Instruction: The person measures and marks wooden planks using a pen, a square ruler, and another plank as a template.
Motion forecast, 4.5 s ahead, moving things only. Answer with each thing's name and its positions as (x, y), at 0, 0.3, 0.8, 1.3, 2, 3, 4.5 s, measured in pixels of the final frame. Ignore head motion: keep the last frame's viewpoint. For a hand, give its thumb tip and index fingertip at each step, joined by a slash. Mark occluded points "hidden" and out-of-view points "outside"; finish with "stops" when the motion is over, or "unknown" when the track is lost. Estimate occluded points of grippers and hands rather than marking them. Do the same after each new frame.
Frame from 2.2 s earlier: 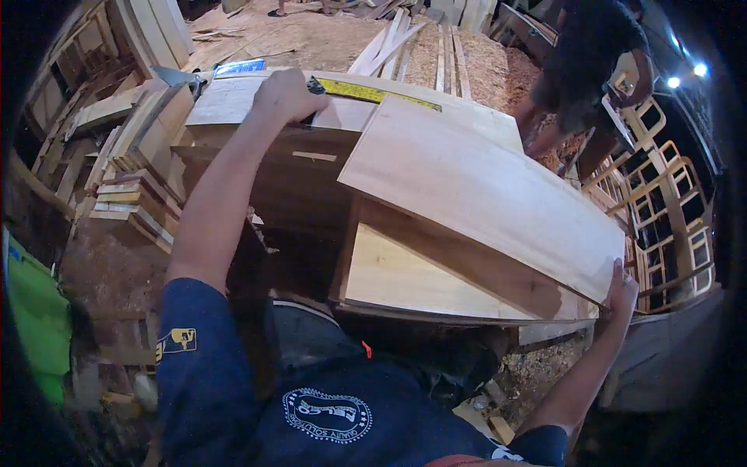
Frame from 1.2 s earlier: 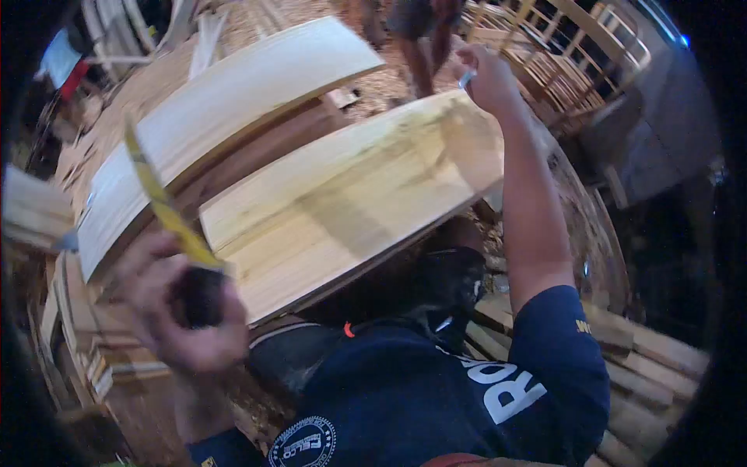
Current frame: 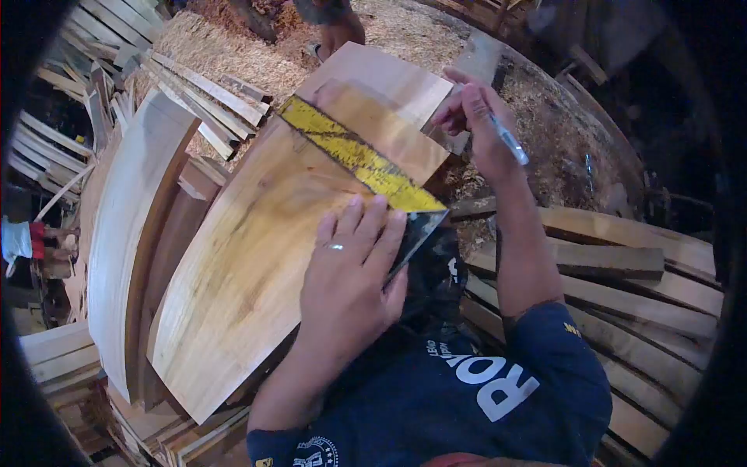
yellow try square with black handle: (368, 163) (389, 144) (389, 144) (390, 144) (382, 143) (205, 323) (194, 400)
clear ballpoint pen: (500, 131) (492, 101) (451, 87) (437, 86) (355, 44) (336, 102) (223, 419)
yellowish plank with dark streaks: (274, 239) (279, 229) (278, 227) (277, 226) (269, 230) (255, 257) (194, 351)
left hand: (393, 270)/(398, 214) (415, 245)/(418, 187) (411, 248)/(416, 192) (412, 246)/(414, 192) (410, 250)/(413, 190) (202, 359)/(181, 348) (221, 420)/(223, 416)
right hand: (468, 86)/(443, 80) (454, 86)/(433, 84) (408, 100)/(405, 103) (398, 104)/(399, 102) (329, 76)/(334, 69) (242, 106)/(251, 95) (247, 425)/(219, 423)

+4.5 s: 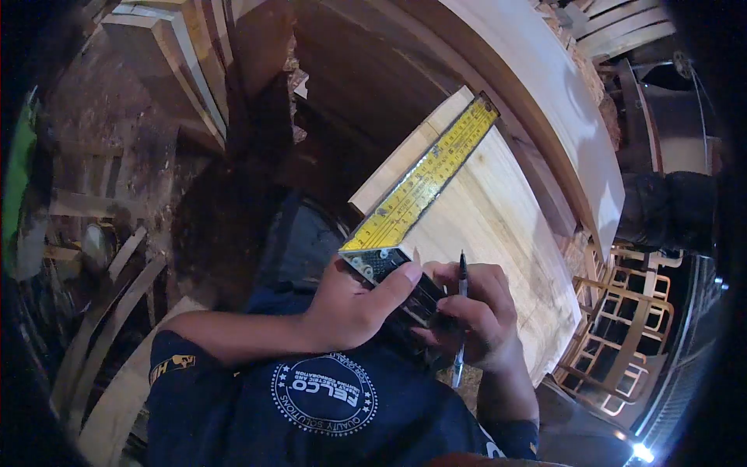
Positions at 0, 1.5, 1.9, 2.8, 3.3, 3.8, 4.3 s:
yellow try square with black handle: (414, 190) (378, 222) (402, 193) (379, 214) (389, 203) (529, 224) (620, 166)
clear ballpoint pen: (461, 318) (440, 124) (505, 63) (415, 114) (499, 115) (577, 291) (638, 255)
yellowish plank with dark streaks: (484, 222) (461, 262) (477, 233) (470, 277) (467, 267) (512, 258) (512, 258)
left hand: (410, 272)/(412, 271) (409, 258)/(408, 264) (410, 259)/(410, 267) (409, 255)/(409, 260) (413, 250)/(421, 236) (458, 290)/(429, 287) (382, 139)/(377, 110)
right hand: (420, 326)/(445, 302) (383, 167)/(375, 178) (457, 88)/(453, 96) (383, 155)/(408, 154) (419, 153)/(410, 146) (543, 270)/(571, 240) (650, 227)/(656, 220)

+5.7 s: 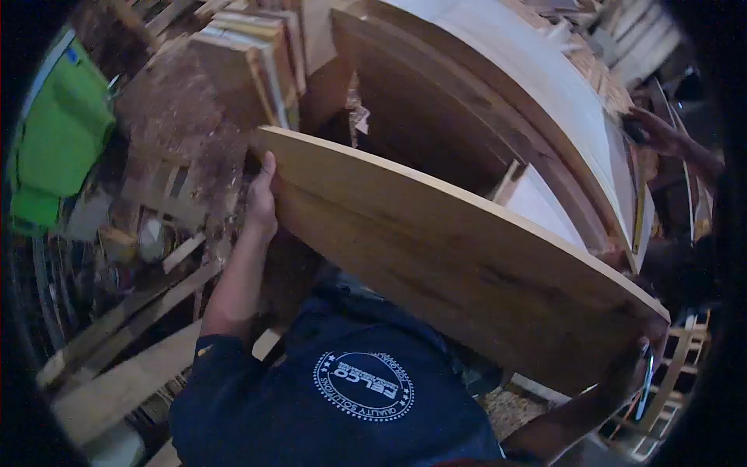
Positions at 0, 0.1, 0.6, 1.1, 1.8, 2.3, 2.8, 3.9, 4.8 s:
clear ballpoint pen: (645, 383) (641, 382) (314, 202) (330, 244) (405, 263) (544, 303) (581, 331) (626, 372) (611, 385)
thin pale template plank: (560, 93) (560, 93) (560, 93) (560, 93) (560, 93) (560, 93) (560, 93) (619, 258) (611, 290)
yellowish plank with dark streaks: (449, 257) (437, 258) (281, 173) (256, 172) (237, 102) (265, 115) stops
left hand: (268, 157)/(280, 155) (239, 167)/(255, 162) (246, 150)/(253, 146) (197, 125)/(206, 118) (189, 45)/(201, 39) (179, 47)/(183, 48) (440, 12)/outside (514, 160)/(507, 125) (528, 183)/(523, 160)
right hand: (611, 319)/(614, 310) (610, 303)/(615, 292) (326, 198)/(319, 166) (310, 231)/(310, 191) (376, 253)/(380, 218) (527, 273)/(543, 252) (590, 313)/(605, 310) (632, 353)/(635, 346) (617, 372)/(621, 366)

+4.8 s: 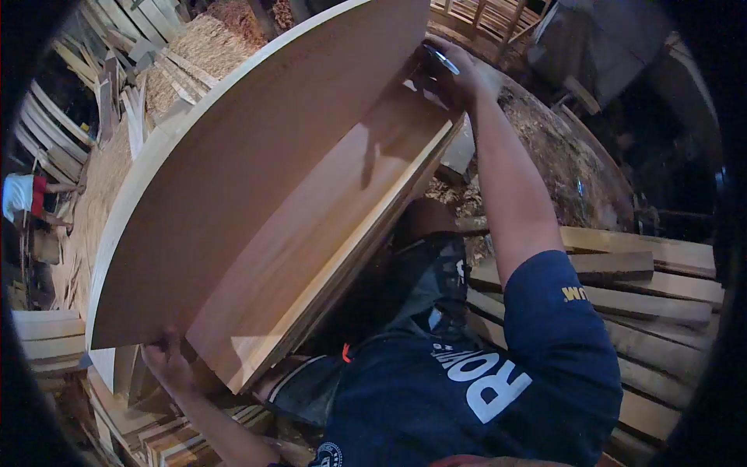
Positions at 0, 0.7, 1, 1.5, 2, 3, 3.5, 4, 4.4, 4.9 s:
clear ballpoint pen: (441, 60) (461, 57) (456, 54) (475, 51) (213, 342) (207, 327) (206, 326) (204, 326) (210, 341) (437, 122)
thin pale template plank: (251, 158) (247, 154) (253, 145) (248, 153) (247, 152) (253, 137) (253, 137) (254, 138) (255, 152) (265, 180)
left hand: (168, 325)/(158, 319) (174, 329)/(164, 319) (173, 331)/(162, 317) (159, 333)/(150, 315) (168, 341)/(162, 318) (163, 343)/(148, 317) (167, 344)/(152, 316) (167, 344)/(152, 316) (170, 346)/(157, 317) (151, 347)/(142, 328)
right hand: (419, 55)/(409, 49) (424, 51)/(414, 45) (419, 52)/(414, 46) (453, 37)/(448, 33) (202, 359)/(202, 343) (192, 339)/(192, 333) (193, 339)/(193, 333) (193, 340)/(194, 334) (200, 354)/(203, 348) (388, 145)/(391, 140)

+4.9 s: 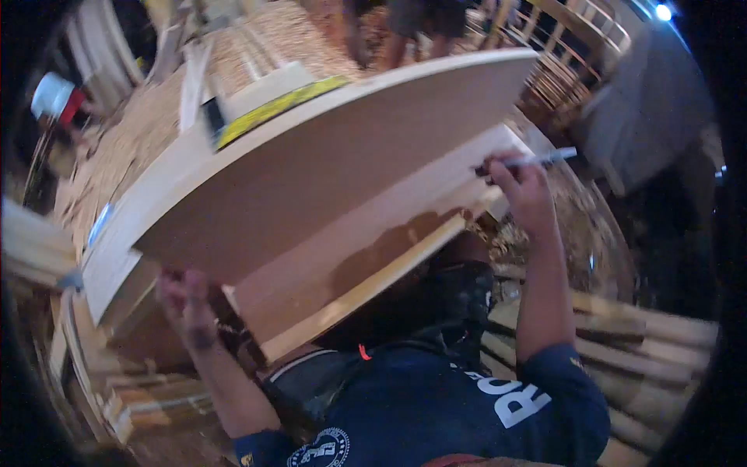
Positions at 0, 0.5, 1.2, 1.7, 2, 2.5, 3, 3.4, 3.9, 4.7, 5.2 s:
clear ballpoint pen: (528, 160) (543, 117) (534, 118) (530, 118) (532, 118) (531, 121) (525, 121) (539, 121) (528, 131) (530, 110) (525, 172)
thin pale template plank: (333, 169) (325, 138) (320, 134) (321, 133) (321, 131) (314, 128) (307, 128) (314, 126) (323, 164) (321, 161) (270, 223)
left hand: (190, 279)/(178, 259) (115, 240)/(119, 222) (119, 229)/(121, 219) (122, 223)/(125, 215) (119, 221)/(116, 218) (117, 233)/(125, 216) (106, 241)/(113, 230) (113, 228)/(129, 208) (130, 241)/(136, 211) (183, 256)/(197, 239) (141, 251)/(127, 256)
right hand: (491, 166)/(489, 164) (517, 124)/(513, 119) (511, 122)/(508, 121) (506, 122)/(507, 121) (509, 122)/(509, 120) (509, 128)/(507, 123) (507, 128)/(504, 122) (516, 126)/(514, 123) (511, 121)/(505, 112) (514, 98)/(503, 96) (500, 169)/(490, 168)

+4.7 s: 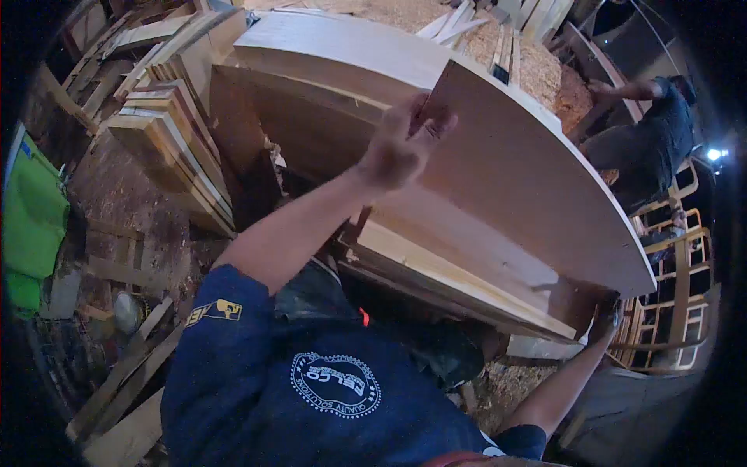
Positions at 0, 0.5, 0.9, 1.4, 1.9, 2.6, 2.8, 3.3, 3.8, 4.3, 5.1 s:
yellow try square with black handle: (531, 106) (531, 106) (531, 106) (548, 126) (567, 74) (561, 249) (559, 255) (583, 324) (594, 318) (582, 319) (575, 318)
clear ballpoint pen: (615, 318) (596, 335) (557, 304) (529, 270) (577, 212) (580, 334) (580, 338) (593, 355) (566, 369) (564, 396) (602, 347)
thin pale template plank: (525, 187) (467, 173) (460, 182) (456, 163) (492, 111) stops
pale plank with yellow-streaked edge: (467, 269) (467, 269) (467, 269) (467, 269) (467, 269) (494, 281) (503, 284) (570, 301) (570, 301) (557, 321) (554, 323)
left hand: (450, 110)/(451, 115) (373, 59)/(349, 46) (478, 83)/(487, 60) (522, 126)/(522, 101) (544, 88)/(511, 67) (546, 258)/(527, 232) (542, 259)/(530, 233) (561, 335)/(543, 316) (569, 280)/(573, 260) (577, 272)/(574, 253) (574, 272)/(572, 256)
right hand: (617, 299)/(613, 291) (590, 317)/(583, 311) (553, 284)/(564, 277) (537, 251)/(557, 245) (577, 178)/(580, 180) (585, 321)/(595, 328) (587, 327)/(594, 334) (590, 341)/(606, 339) (568, 353)/(582, 351) (581, 375)/(586, 372) (601, 336)/(592, 333)

